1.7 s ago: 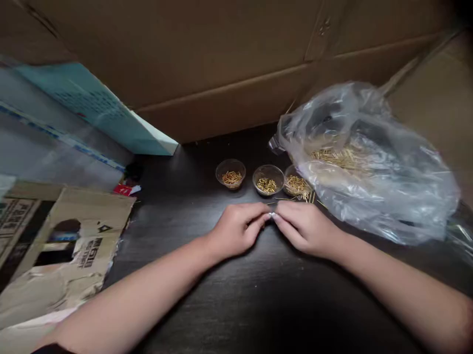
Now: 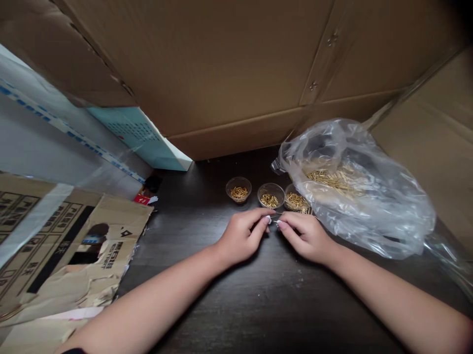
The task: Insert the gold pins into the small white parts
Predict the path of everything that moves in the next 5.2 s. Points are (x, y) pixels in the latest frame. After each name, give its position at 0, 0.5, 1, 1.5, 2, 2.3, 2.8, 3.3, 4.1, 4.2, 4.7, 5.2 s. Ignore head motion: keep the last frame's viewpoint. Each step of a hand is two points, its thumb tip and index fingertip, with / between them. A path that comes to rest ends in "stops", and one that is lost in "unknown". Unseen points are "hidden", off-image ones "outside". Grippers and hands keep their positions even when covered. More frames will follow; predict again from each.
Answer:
small white part: (279, 223) (277, 222) (277, 223) (285, 214) (296, 216) (292, 218) (293, 214) (290, 215) (286, 214) (286, 214) (288, 215) (299, 211)
long gold pin: (274, 222) (272, 219) (273, 220) (281, 214) (291, 216) (288, 216) (287, 214) (285, 216) (281, 214) (280, 214) (281, 215) (292, 215)
short gold pin piece: hidden hidden hidden (257, 188) (284, 217) (283, 216) (285, 220) (284, 220) hidden hidden hidden hidden
left hand: (271, 221)/(276, 219) (232, 176)/(239, 181) (237, 189)/(239, 195) (258, 184)/(253, 188) (289, 215)/(282, 224) (287, 217)/(282, 225) (288, 224)/(283, 223) (285, 225)/(285, 228) (279, 225)/(279, 224) (278, 223)/(278, 223) stops
right hand: (280, 225)/(282, 235) (279, 225)/(285, 235) (279, 225)/(284, 235) (285, 217)/(285, 224) (296, 220)/(293, 227) (290, 220)/(289, 227) (290, 217)/(289, 222) (287, 218)/(287, 224) (283, 215)/(283, 222) (283, 216)/(283, 221) (285, 217)/(285, 222) (296, 214)/(294, 218)

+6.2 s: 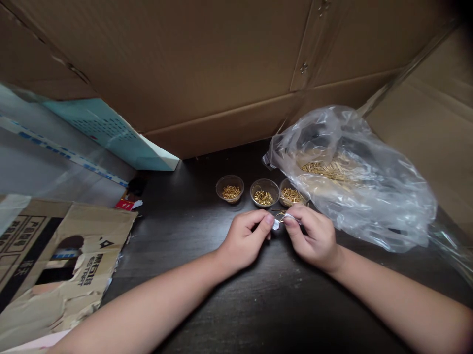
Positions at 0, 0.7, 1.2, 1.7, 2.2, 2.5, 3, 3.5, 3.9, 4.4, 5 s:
left hand: (276, 217)/(273, 237) (275, 216)/(273, 237) (281, 226)/(277, 237) (275, 228)/(273, 237) (278, 228)/(273, 237) (280, 231)/(273, 244) (281, 231)/(276, 244) stops
right hand: (286, 220)/(285, 226) (286, 218)/(285, 224) (283, 220)/(283, 226) (281, 220)/(283, 229) (279, 221)/(284, 230) (281, 220)/(288, 234) (280, 221)/(292, 237) (282, 217)/(294, 231) (281, 217)/(291, 233) (280, 220)/(297, 235) (279, 220)/(293, 236)

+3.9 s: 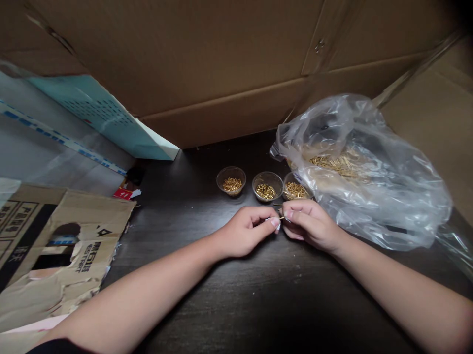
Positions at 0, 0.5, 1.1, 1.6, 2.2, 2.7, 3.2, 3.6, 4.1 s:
small white part: (295, 216) (296, 216) (297, 214) hidden hidden hidden (282, 218) (282, 219) (279, 222)
left hand: (285, 221)/(278, 236) (283, 223)/(274, 236) (287, 224)/(275, 237) (286, 226)/(276, 239) (287, 229)/(267, 237) (283, 229)/(263, 237) (287, 225)/(271, 238) (276, 227)/(261, 238) (277, 230)/(264, 240)
right hand: (283, 211)/(293, 228) (282, 215)/(299, 230) (281, 215)/(295, 231) (282, 215)/(292, 232) (280, 215)/(294, 230) (279, 217)/(298, 230) (280, 218)/(287, 235) (278, 221)/(291, 234) (277, 223)/(291, 235)

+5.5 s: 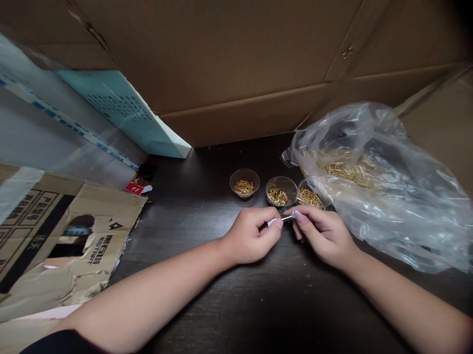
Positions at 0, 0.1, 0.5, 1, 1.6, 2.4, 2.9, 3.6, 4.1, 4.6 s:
small white part: (273, 222) (273, 222) (274, 225) (279, 226) (283, 226) (284, 225) (284, 226) (284, 225) (285, 223) (280, 235)
small white part: (295, 214) (296, 213) (295, 211) (297, 208) (301, 207) (421, 159) hidden hidden (304, 222) (304, 224)
long gold pin: (287, 218) (287, 218) (287, 223) (290, 223) (291, 220) (391, 164) hidden hidden hidden hidden
long gold pin: hidden hidden hidden hidden hidden hidden hidden (300, 188) (290, 233) hidden
left hand: (283, 223)/(274, 235) (281, 224)/(273, 236) (282, 226)/(273, 239) (287, 227)/(280, 240) (286, 224)/(281, 236) (286, 222)/(281, 236) (286, 224)/(280, 237) (286, 226)/(293, 226) (290, 224)/(283, 234) (296, 237)/(286, 244)
right hand: (296, 218)/(286, 216) (297, 219)/(285, 211) (301, 222)/(284, 218) (295, 224)/(292, 227) (298, 222)/(296, 226) (396, 166)/(392, 170) (310, 196)/(314, 205) (306, 188)/(313, 194) (294, 237)/(297, 233) (299, 239)/(298, 240)

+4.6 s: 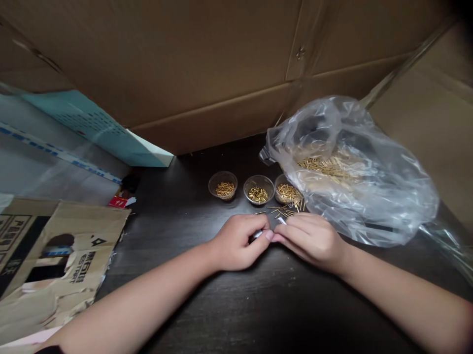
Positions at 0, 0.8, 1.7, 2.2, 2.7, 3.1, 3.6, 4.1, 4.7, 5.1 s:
small white part: (258, 234) (247, 231) (251, 236) (255, 239) (256, 241) (257, 243) hidden hidden hidden hidden
small white part: (281, 221) (278, 226) (276, 230) (274, 234) (274, 234) (275, 236) (278, 231) (277, 229) (279, 227) (291, 216)
long gold pin: hidden hidden (268, 231) (270, 234) (271, 234) (272, 232) (274, 230) (276, 226) (278, 222) (286, 218)
left hand: (272, 234)/(264, 242) (264, 225)/(252, 239) (266, 231)/(254, 244) (269, 237)/(258, 247) (268, 236)/(259, 247) (271, 239)/(263, 249) (258, 200)/(259, 201) (256, 191)/(257, 195) (262, 187)/(261, 191) (282, 232)/(277, 232)
right hand: (275, 236)/(277, 237) (281, 230)/(271, 221) (279, 233)/(272, 233) (274, 236)/(272, 239) (275, 236)/(274, 241) (276, 239)/(284, 250) (279, 234)/(287, 246) (281, 233)/(285, 243) (283, 231)/(283, 239) (289, 219)/(286, 227)

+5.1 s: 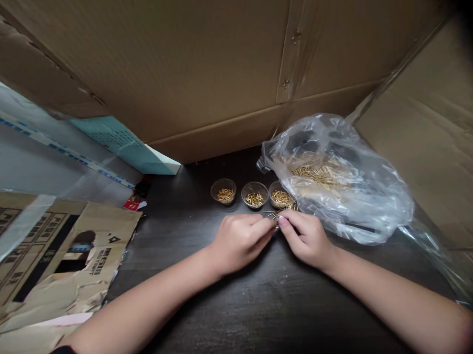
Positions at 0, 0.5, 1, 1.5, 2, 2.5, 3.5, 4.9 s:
small white part: hidden hidden hidden (259, 224) (267, 226) (274, 231) (270, 230) (271, 230)
left hand: (272, 231)/(269, 232) (269, 231)/(270, 229) (271, 236)/(274, 226) (263, 227)/(269, 226) (272, 228)/(271, 229) (281, 232)/(280, 229) (276, 232)/(278, 232) (271, 233)/(275, 225)

